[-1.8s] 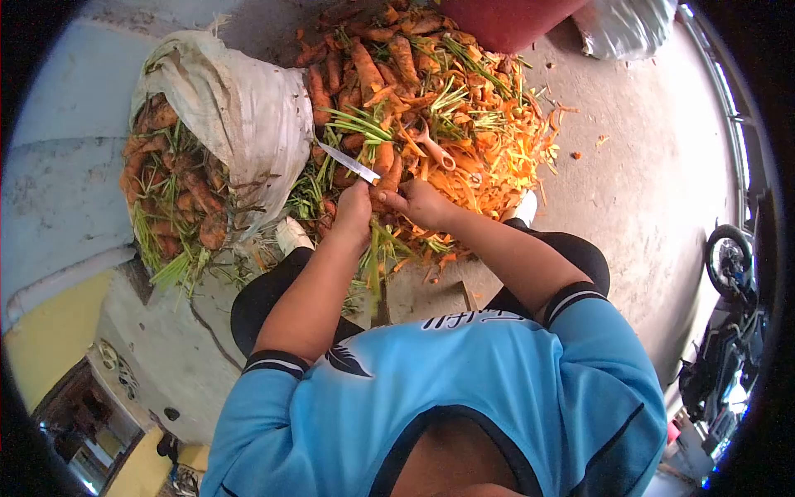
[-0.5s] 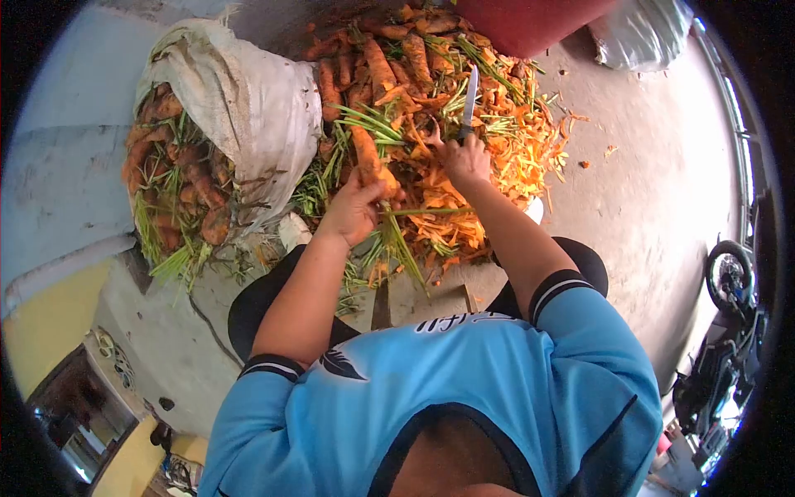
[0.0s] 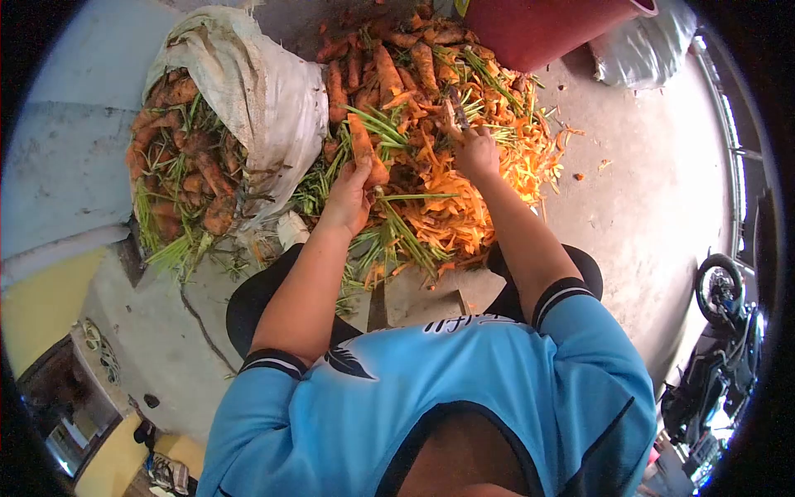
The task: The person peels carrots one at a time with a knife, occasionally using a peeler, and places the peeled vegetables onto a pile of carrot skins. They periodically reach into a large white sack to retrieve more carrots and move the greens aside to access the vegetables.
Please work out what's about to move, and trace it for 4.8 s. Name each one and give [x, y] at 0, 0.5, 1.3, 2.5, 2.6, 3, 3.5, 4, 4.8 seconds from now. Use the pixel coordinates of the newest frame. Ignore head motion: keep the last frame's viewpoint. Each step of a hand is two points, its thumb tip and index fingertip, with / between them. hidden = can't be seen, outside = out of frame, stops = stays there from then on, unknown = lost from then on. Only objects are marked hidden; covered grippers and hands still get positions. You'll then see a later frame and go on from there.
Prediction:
carrot: [365, 149] [350, 164] [368, 161] [408, 202] [409, 196] [396, 189] [373, 162] [384, 176] [411, 206]
black-handled knife: [460, 112] [471, 111] [422, 156] [421, 167] [423, 164] [431, 176] [510, 110] stops
pink Y-shaped peeler: [451, 127] [451, 127] [451, 127] [451, 127] [451, 127] [451, 127] [438, 133] [461, 134] [469, 158]
left hand: [368, 160]/[369, 156] [354, 157]/[359, 154] [365, 160]/[364, 153] [415, 219]/[401, 198] [403, 210]/[392, 195] [385, 200]/[378, 185] [389, 175]/[367, 146] [368, 160]/[387, 145] [400, 190]/[417, 192]
right hand: [461, 145]/[465, 137] [480, 139]/[488, 129] [429, 179]/[425, 191] [418, 186]/[431, 204] [422, 181]/[428, 207] [431, 170]/[432, 199] [447, 148]/[454, 140] [474, 150]/[465, 146] [481, 140]/[493, 154]

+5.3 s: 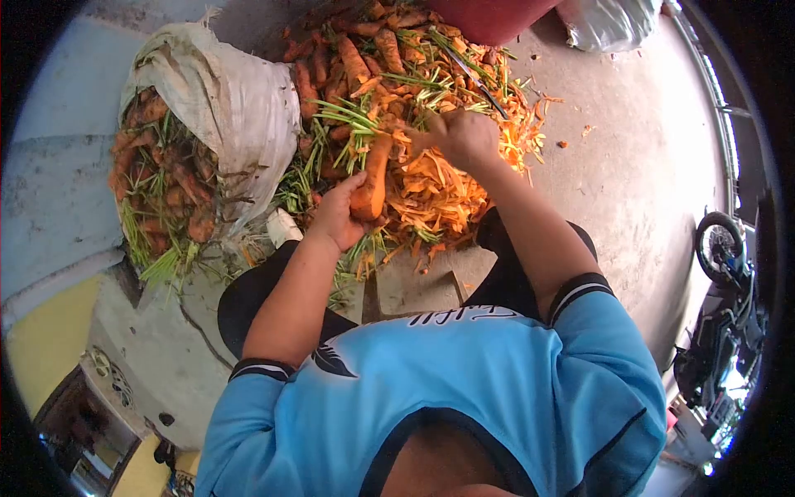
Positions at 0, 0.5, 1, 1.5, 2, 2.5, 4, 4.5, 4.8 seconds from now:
carrot: [373, 179] [389, 200] [400, 189] [390, 190] [389, 188] [389, 197] [390, 198] [386, 210] [388, 201]
pink Y-shaped peeler: [420, 138] [395, 182] [449, 121] [449, 125] [438, 131] [419, 155] [420, 153] [405, 180] [418, 156]
left hand: [361, 175]/[376, 173] [381, 176]/[394, 177] [387, 189]/[399, 173] [380, 182]/[395, 177] [384, 179]/[397, 174] [381, 173]/[395, 171] [377, 181]/[392, 180] stops
right hand: [426, 116]/[452, 137] [400, 156]/[421, 159] [464, 99]/[477, 118] [449, 118]/[465, 131] [445, 113]/[462, 126] [421, 134]/[439, 142] [416, 133]/[439, 144] [402, 160]/[424, 162] [417, 132]/[436, 141]

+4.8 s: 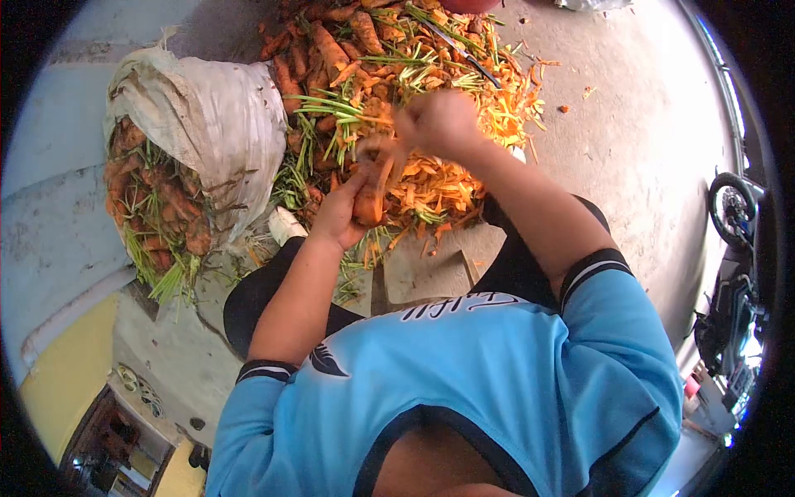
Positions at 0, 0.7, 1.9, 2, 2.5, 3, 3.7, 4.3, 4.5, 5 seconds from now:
pink Y-shaped peeler: [396, 143] [429, 107] [417, 120] [412, 112] [391, 150] [406, 124] [407, 130] [382, 175] [421, 120] [409, 124]
right hand: [393, 117]/[417, 123] [433, 85]/[456, 101] [417, 108]/[443, 113] [417, 91]/[441, 101] [384, 132]/[410, 132] [413, 91]/[433, 105] [402, 101]/[434, 114] [374, 151]/[403, 146] [417, 112]/[450, 115] [405, 101]/[433, 112]

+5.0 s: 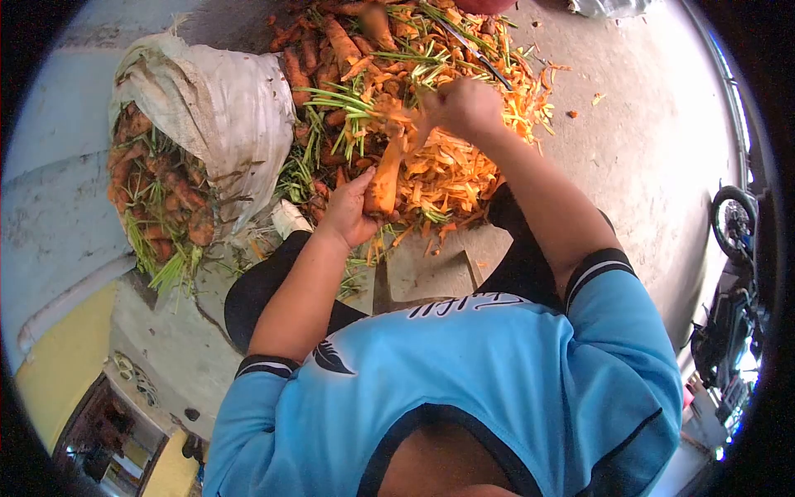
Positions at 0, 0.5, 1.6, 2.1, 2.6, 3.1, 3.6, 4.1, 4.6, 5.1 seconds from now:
carrot: [385, 179] [384, 195] [388, 191] [392, 182] [385, 198] [387, 192] [387, 189] [390, 187] [386, 182] [380, 182]
pink Y-shaped peeler: [422, 122] [391, 177] [395, 169] [435, 110] [390, 182] [394, 172] [397, 174] [423, 131] [411, 137] [398, 157]
right hand: [420, 98]/[447, 111] [391, 145]/[412, 142] [392, 143]/[415, 143] [438, 87]/[463, 101] [389, 154]/[413, 149] [389, 147]/[414, 145] [390, 148]/[411, 146] [424, 106]/[449, 115] [411, 112]/[434, 121] [394, 137]/[424, 137]

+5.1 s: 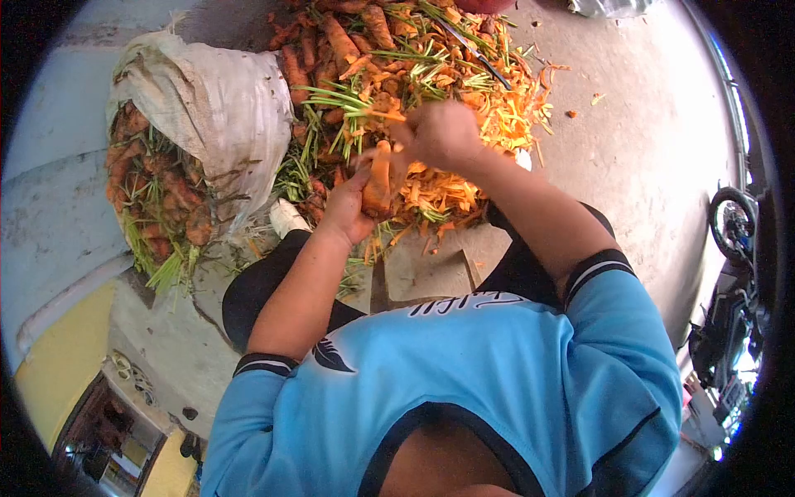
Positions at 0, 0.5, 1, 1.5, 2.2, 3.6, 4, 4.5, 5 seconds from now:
carrot: [378, 181] [377, 175] [378, 175] [375, 181] [379, 180] [360, 176] [361, 176] [371, 167] [369, 170]
black-handled knife: [479, 57] [479, 57] [479, 57] [479, 57] [479, 57] [479, 57] [458, 35] [461, 23] [309, 166]
pink Y-shaped peeler: [396, 157] [402, 140] [392, 169] [397, 142] [401, 139] [412, 127] stops
left hand: [374, 166]/[387, 161] [367, 167]/[381, 160] [365, 160]/[380, 155] [367, 166]/[380, 160] [370, 165]/[381, 160] [355, 169]/[363, 166] [364, 177]/[369, 173] [385, 176]/[377, 168] [382, 188]/[371, 168]
right hand: [392, 136]/[422, 137] [408, 123]/[435, 128] [385, 143]/[414, 143] [398, 132]/[427, 131] [402, 119]/[433, 125] [467, 61]/[468, 57] [484, 71]/[490, 65] [483, 54]/[484, 53] [369, 171]/[380, 165]

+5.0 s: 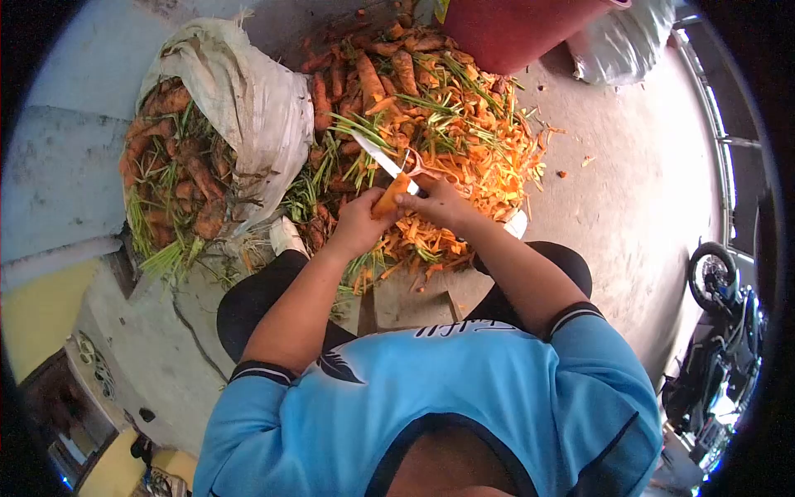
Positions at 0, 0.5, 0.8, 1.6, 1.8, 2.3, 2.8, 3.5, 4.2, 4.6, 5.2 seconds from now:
carrot: [390, 196] [400, 191] [392, 189] [378, 211] [375, 215] [394, 182] [398, 201] [393, 194] [388, 190] [386, 198] hidden
black-handled knife: [389, 165] [395, 149] [443, 127] [373, 177] [366, 187] [441, 165] [391, 153] [381, 159] [381, 157] [419, 158] hidden
left hand: [400, 214]/[390, 196] [403, 206]/[397, 186] [406, 199]/[396, 184] [374, 180]/[381, 181] [369, 183]/[372, 185] [399, 185]/[392, 183] [408, 219]/[405, 200] [407, 212]/[402, 199] [395, 204]/[387, 197] [393, 214]/[382, 199] [385, 250]/[367, 209]
right hand: [397, 194]/[400, 193] [399, 183]/[418, 205] [433, 145]/[429, 185] [381, 227]/[400, 200] [379, 232]/[403, 214] [415, 160]/[419, 193] [396, 213]/[418, 201] [400, 204]/[422, 204] [388, 196]/[413, 211] [406, 172]/[408, 201] unknown

